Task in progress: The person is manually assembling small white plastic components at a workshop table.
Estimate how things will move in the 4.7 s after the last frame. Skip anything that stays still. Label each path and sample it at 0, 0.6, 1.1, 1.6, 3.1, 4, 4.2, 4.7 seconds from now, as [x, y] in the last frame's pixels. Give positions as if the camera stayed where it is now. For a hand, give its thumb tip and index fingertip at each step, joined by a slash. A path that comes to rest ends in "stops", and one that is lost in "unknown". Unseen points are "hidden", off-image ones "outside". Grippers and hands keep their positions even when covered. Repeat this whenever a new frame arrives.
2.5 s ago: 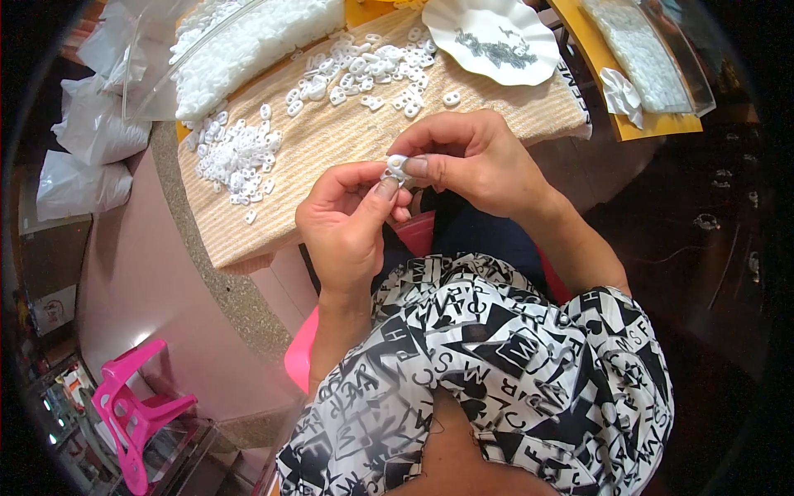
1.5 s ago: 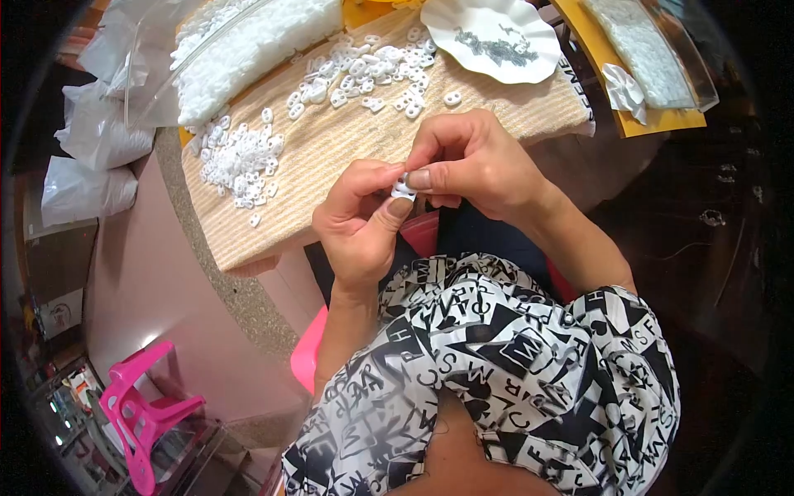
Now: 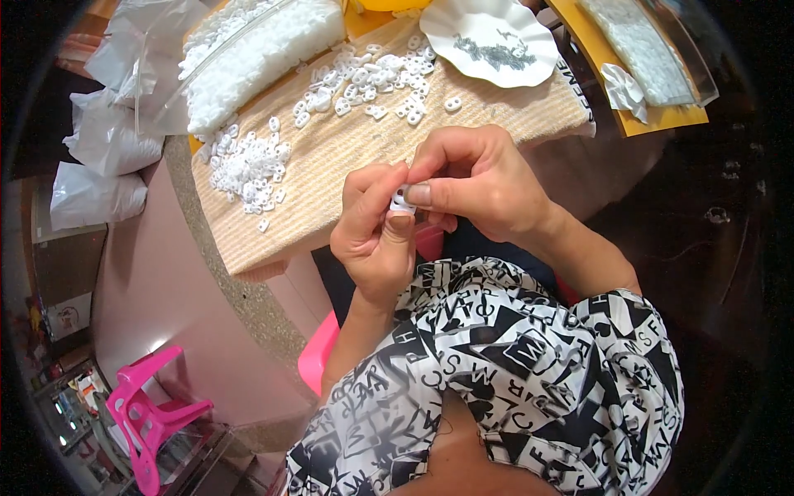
small white plastic insert: [401, 208] [393, 181] hidden hidden hidden hidden hidden hidden
white oval plastic housing: [401, 196] [393, 169] hidden hidden hidden hidden hidden hidden
small white plastic insert: hidden hidden hidden hidden [354, 155] [409, 173] stops
left hand: [408, 218]/[396, 169] [373, 192]/[377, 146] [367, 177]/[366, 156] [334, 134]/[329, 122] [348, 162]/[351, 151] [404, 181]/[401, 166] [409, 181]/[404, 163] [413, 183]/[410, 169]
right hand: [415, 195]/[417, 188] [409, 170]/[405, 170] outside [516, 38]/[507, 23] [470, 51]/[463, 53] [425, 156]/[419, 164] [426, 155]/[418, 165] [424, 166]/[423, 173]

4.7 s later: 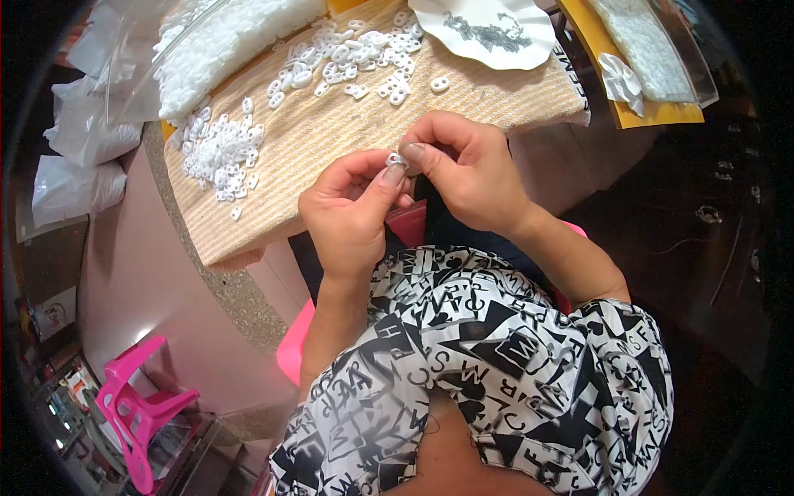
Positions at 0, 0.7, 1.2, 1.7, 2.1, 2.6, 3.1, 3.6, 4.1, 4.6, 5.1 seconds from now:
small white plastic insert: [395, 160] [390, 168] [378, 149] [384, 158] [378, 153] [317, 141] [294, 143] [351, 148] [367, 151] [371, 152] [375, 155]
white oval plastic housing: hidden hidden hidden hidden hidden hidden hidden [398, 104] [404, 128] [399, 139] [398, 141]
tiny metal spring: [402, 159] [393, 152] [388, 148] [389, 154] [382, 150] [324, 139] [302, 143] [359, 149] [374, 151] [380, 153] [383, 156]
left hand: [395, 168]/[391, 153] [393, 169]/[393, 159] [376, 157]/[373, 144] [385, 163]/[384, 153] [379, 158]/[377, 148] [322, 147]/[316, 135] [298, 151]/[291, 139] [351, 158]/[348, 142] [365, 161]/[365, 144] [372, 162]/[369, 145] [377, 164]/[374, 148]
right hand: [407, 149]/[405, 157] [402, 157]/[404, 161] [402, 143]/[392, 136] [397, 155]/[397, 158] [393, 151]/[387, 154] [371, 65]/[358, 53] [318, 75]/[307, 67] [413, 107]/[385, 102] [410, 134]/[395, 123] [409, 148]/[392, 129] [408, 148]/[391, 128]

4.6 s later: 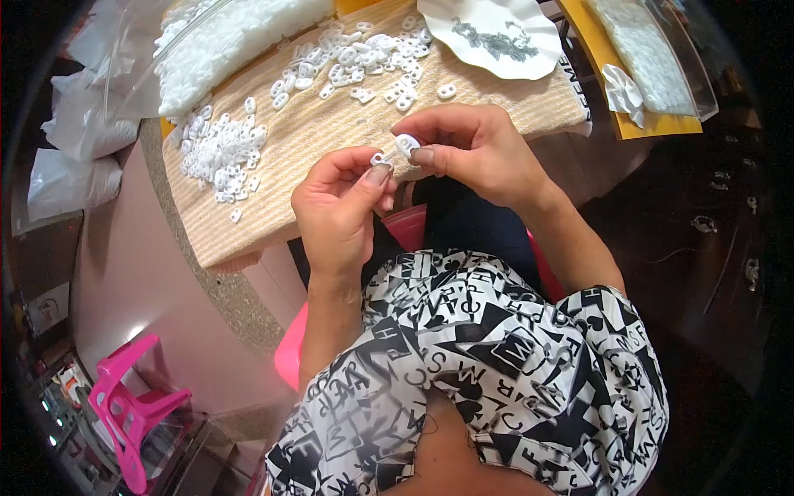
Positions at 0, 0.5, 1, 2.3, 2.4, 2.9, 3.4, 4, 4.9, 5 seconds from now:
small white plastic insert: [378, 159] [382, 162] [386, 164] [404, 193] [404, 193] [399, 194] [407, 99] hidden hidden hidden
white oval plastic housing: [407, 146] [406, 148] [405, 153] [405, 183] [404, 183] [400, 186] [409, 86] hidden hidden hidden
left hand: [379, 168]/[376, 151] [384, 171]/[381, 154] [387, 172]/[385, 157] [413, 200]/[403, 161] [413, 200]/[402, 162] [415, 193]/[399, 170] [382, 169]/[365, 136] [333, 156]/[320, 135] [280, 109]/[281, 100] [285, 111]/[286, 103]
right hand: [417, 155]/[400, 136] [416, 156]/[400, 135] [416, 160]/[398, 141] [417, 182]/[419, 179] [417, 182]/[418, 179] [411, 186]/[413, 180] [423, 84]/[420, 75] outside [509, 20]/[505, 14] [512, 17]/[508, 10]

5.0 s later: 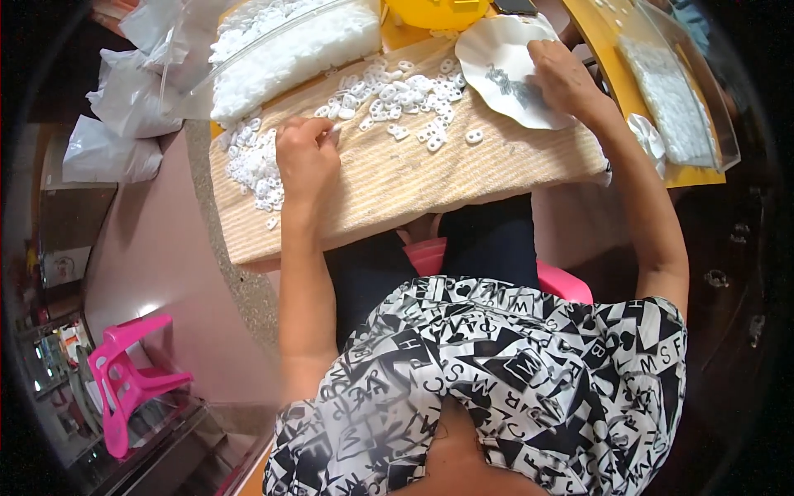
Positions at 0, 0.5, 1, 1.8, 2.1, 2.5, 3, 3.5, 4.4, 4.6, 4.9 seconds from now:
small white plastic insert: hidden hidden [393, 152] [405, 189] [412, 191] [416, 195] [420, 201] [417, 199] [420, 190] stops
white oval plastic housing: [335, 128] [345, 132] [357, 137] stops
left hand: [329, 134]/[331, 127] [361, 125]/[365, 119] [382, 157]/[386, 145] [402, 198]/[398, 174] [403, 201]/[401, 178] [410, 203]/[405, 183] [419, 204]/[415, 194] [414, 199]/[411, 192] [415, 196]/[410, 184] unknown
right hand: [544, 64]/[541, 57] [541, 66]/[532, 59] [461, 130]/[453, 124] [429, 188]/[423, 186] [431, 190]/[428, 189] [434, 192]/[429, 194] [434, 196]/[433, 197] [426, 193]/[427, 196] [434, 189]/[433, 188] stops

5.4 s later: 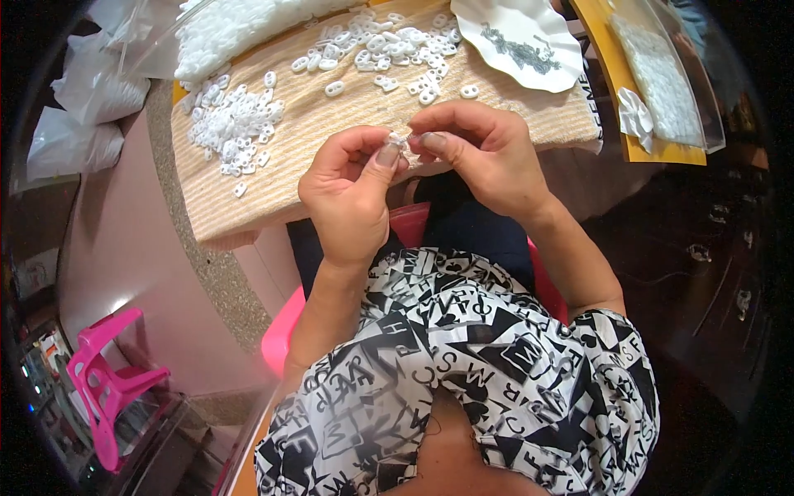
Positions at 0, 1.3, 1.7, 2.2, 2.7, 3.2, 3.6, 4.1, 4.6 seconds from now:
small white plastic insert: [396, 140] [326, 117] [361, 126] [392, 139] [395, 141] [401, 145] [403, 146] stops
white oval plastic housing: [334, 88] hidden [399, 98] [432, 112] [431, 127] [431, 131] [432, 133] [431, 134] [424, 139]
tiny metal spring: [404, 139] [337, 110] [370, 123] [400, 138] [403, 141] [410, 145] [412, 146] [415, 147] hidden
left hand: [392, 147]/[384, 133] [323, 126]/[321, 111] [356, 135]/[357, 119] [388, 148]/[391, 130] [394, 152]/[394, 132] [400, 154]/[398, 135] unknown
right hand: [426, 142]/[419, 134] [351, 96]/[345, 87] [409, 101]/[393, 91] [446, 118]/[418, 108] [439, 135]/[422, 122] [441, 144]/[427, 125] [444, 143]/[429, 127] [439, 148]/[427, 131] [434, 151]/[420, 134]

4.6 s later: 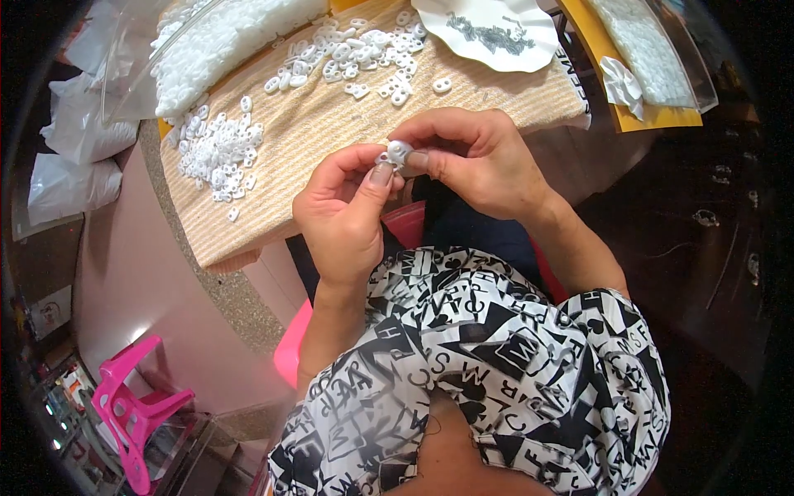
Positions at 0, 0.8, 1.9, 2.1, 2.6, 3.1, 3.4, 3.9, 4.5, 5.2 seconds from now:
small white plastic insert: [386, 160] [394, 168] [388, 173] [379, 152] [389, 87] hidden hidden hidden hidden hidden
white oval plastic housing: [398, 151] [398, 152] [389, 166] [383, 143] [393, 76] hidden hidden hidden hidden hidden
small white plastic insert: hidden hidden hidden hidden hidden hidden hidden hidden [306, 84] [361, 131]
left hand: [386, 165]/[381, 147] [396, 173]/[388, 146] [396, 189]/[385, 158] [360, 168]/[364, 129] [366, 156]/[359, 130] [368, 155]/[362, 137] [373, 150]/[368, 134] [264, 103]/[264, 84] [300, 93]/[304, 85] [360, 129]/[362, 114]
right hand: [411, 159]/[396, 143] [413, 155]/[407, 148] [404, 168]/[401, 165] [401, 145]/[389, 140] [410, 76]/[401, 66] outside [525, 24]/[524, 22] [511, 27]/[507, 22] [513, 12]/[511, 9] [455, 63]/[448, 56]

